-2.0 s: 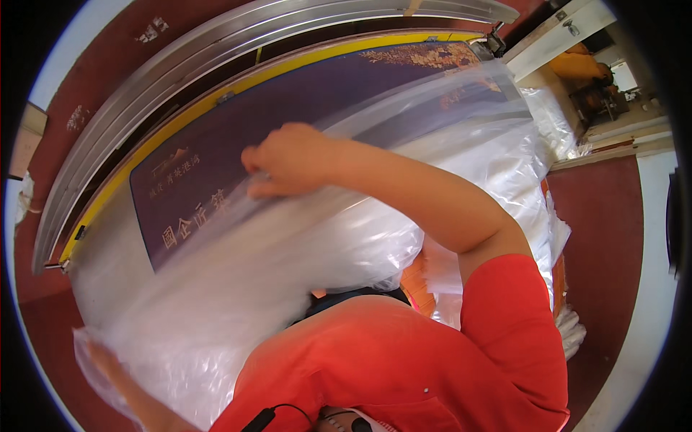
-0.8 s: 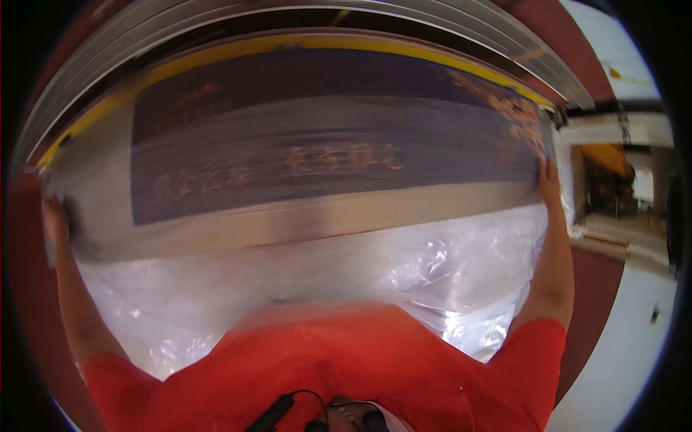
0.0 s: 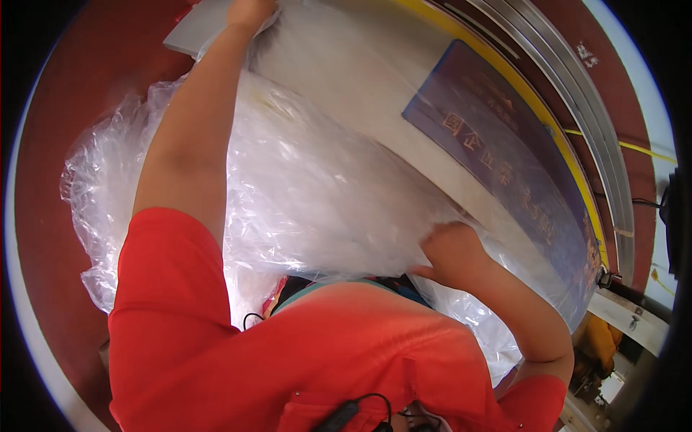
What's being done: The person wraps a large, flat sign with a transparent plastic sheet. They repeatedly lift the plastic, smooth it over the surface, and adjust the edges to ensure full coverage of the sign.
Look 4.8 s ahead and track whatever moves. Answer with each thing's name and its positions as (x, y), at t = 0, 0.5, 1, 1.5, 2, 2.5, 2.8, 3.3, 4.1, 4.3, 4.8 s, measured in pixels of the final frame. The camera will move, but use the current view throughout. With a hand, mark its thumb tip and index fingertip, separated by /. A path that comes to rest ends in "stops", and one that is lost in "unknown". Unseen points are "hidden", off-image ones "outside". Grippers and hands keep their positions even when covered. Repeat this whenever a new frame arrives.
transparent plastic sheet: (362, 178) (387, 167) (461, 243) (485, 256) (455, 226) (455, 229) (470, 234) (477, 193) (476, 182) (472, 179) (488, 213)
left hand: outside outside outside outside outside outside (151, 10)/(169, 9) outside outside outside (518, 85)/(510, 77)
right hand: (416, 269)/(420, 239) (567, 214)/(541, 223) (543, 339)/(546, 337) (599, 367)/(596, 370) (561, 278)/(578, 268) (555, 258)/(571, 250) (574, 246)/(576, 248) (597, 237)/(595, 240) (601, 230)/(594, 228) (597, 216)/(589, 219) (569, 196)/(564, 199)

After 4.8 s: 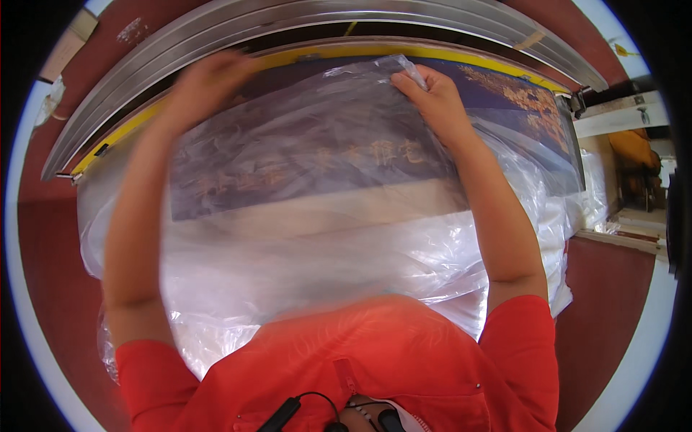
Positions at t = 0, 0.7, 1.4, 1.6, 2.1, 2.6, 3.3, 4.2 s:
transparent plastic sheet: (314, 205) (283, 224) (316, 247) (319, 243) (324, 218) (306, 219) (299, 217) (281, 189)
left hand: (230, 73)/(231, 69) (105, 169)/(102, 177) (110, 156)/(106, 159) (108, 164)/(105, 166) (114, 165)/(110, 167) (108, 198)/(107, 204) (108, 206)/(108, 210) (100, 135)/(107, 139)
right hand: (394, 80)/(397, 88) (450, 149)/(478, 119) (508, 259)/(508, 251) (548, 234)/(536, 235) (498, 120)/(508, 87) (438, 133)/(452, 116) (406, 113)/(414, 91) (452, 38)/(459, 47)

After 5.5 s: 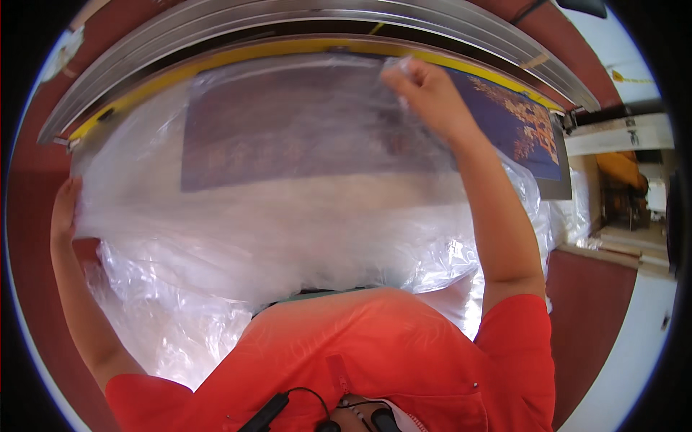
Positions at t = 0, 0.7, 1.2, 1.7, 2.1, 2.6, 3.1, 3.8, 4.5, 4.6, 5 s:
transparent plastic sheet: (292, 189) (310, 285) (203, 282) (374, 229) (356, 215) (316, 203) (246, 231) (241, 236) (282, 267) (278, 268) (321, 210)
left hand: (82, 182)/(85, 187) (334, 186)/(327, 179) unknown
right hand: (388, 77)/(391, 84) (366, 208)/(371, 189) (362, 268)/(372, 262) (659, 253)/(659, 246) (557, 191)/(566, 180) (525, 150)/(530, 127) (455, 90)/(462, 62) (119, 292)/(131, 302) (653, 274)/(651, 267) unknown

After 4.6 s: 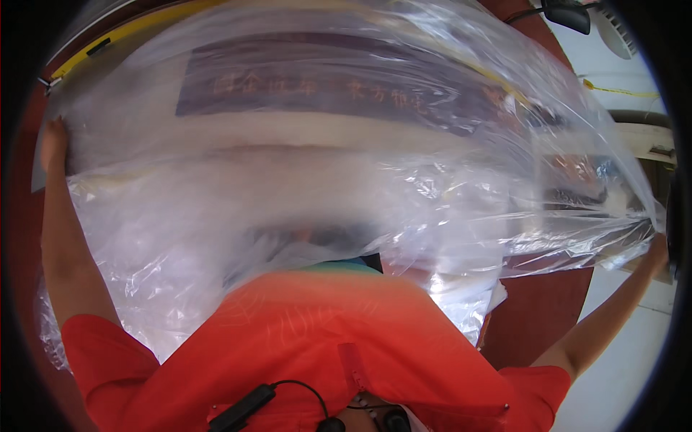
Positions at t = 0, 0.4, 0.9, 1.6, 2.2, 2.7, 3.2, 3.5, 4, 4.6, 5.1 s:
transparent plastic sheet: (335, 151) (327, 147) (320, 153) (313, 126) (315, 106) (320, 116) (348, 118) (409, 141) (290, 145) (273, 143) (290, 119)
left hand: (59, 119)/(54, 125) (57, 126)/(51, 133) (33, 143)/(37, 139) (58, 86)/(57, 91) (89, 47)/(83, 64) (75, 53)/(80, 55) (306, 12)/(298, 6) (348, 70)/(336, 72) (90, 107)/(84, 121) (59, 139)/(60, 144) (147, 11)/(135, 28)
right hand: (656, 218)/(657, 221) (516, 158)/(525, 160) (445, 104)/(456, 88) (484, 88)/(481, 92) (495, 72)/(491, 81) (481, 63)/(475, 68) (432, 59)/(429, 64) (470, 92)/(479, 97) (411, 103)/(434, 77) (433, 58)/(440, 62) (462, 48)/(461, 58)

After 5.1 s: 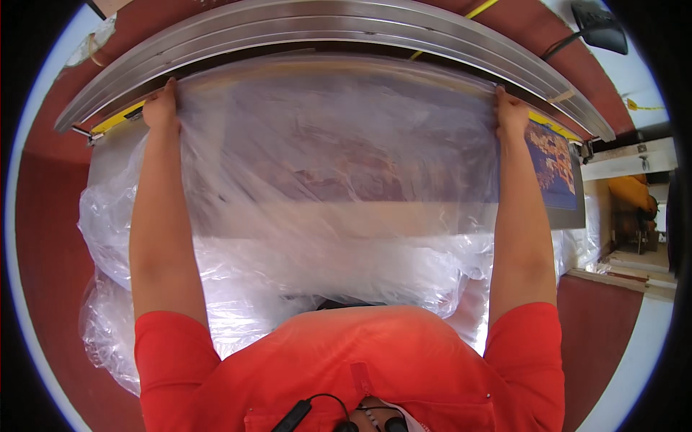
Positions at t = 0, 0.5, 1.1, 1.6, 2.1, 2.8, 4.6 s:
transparent plastic sheet: (330, 194) (305, 195) (269, 210) (329, 212) (167, 302) (342, 313) hidden
transparent plastic sheet: hidden hidden hidden (523, 309) (519, 296) (526, 289) (464, 221)
left hand: (175, 76)/(169, 90) (165, 89)/(169, 92) (199, 311)/(200, 309) (245, 240)/(254, 235) (163, 307)/(166, 304) (356, 305)/(375, 277) (91, 214)/(81, 185)
right hand: (504, 89)/(505, 100) (520, 103)/(509, 106) (519, 84)/(519, 90) (504, 276)/(495, 278) (493, 271)/(496, 269) (476, 276)/(475, 271) (552, 177)/(564, 167)

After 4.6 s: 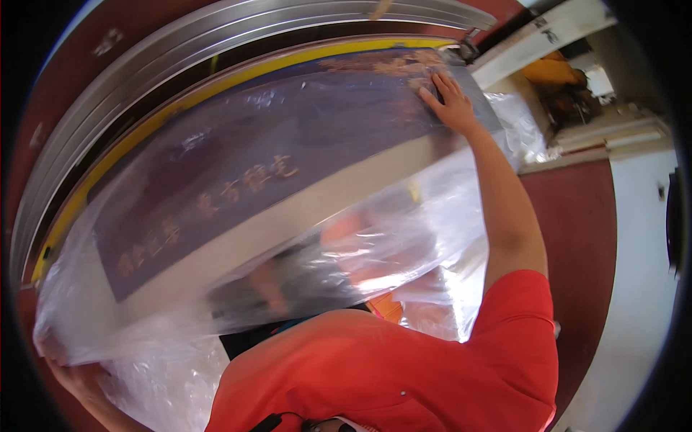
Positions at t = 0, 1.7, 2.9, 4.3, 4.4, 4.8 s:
transparent plastic sheet: (281, 221) (258, 214) (173, 263) (172, 279) (173, 279) (187, 276)
transparent plastic sheet: hidden (469, 267) (280, 308) (144, 286) (146, 286) (159, 285)
left hand: (60, 353)/(45, 336) (93, 239)/(84, 217) (130, 363)/(120, 344) (49, 265)/(54, 274) (48, 265)/(54, 271) (51, 272)/(53, 276)
right hand: (429, 95)/(442, 77) (459, 311)/(465, 300) (471, 90)/(461, 96) (223, 150)/(235, 151) (223, 150)/(235, 150) (257, 188)/(263, 188)

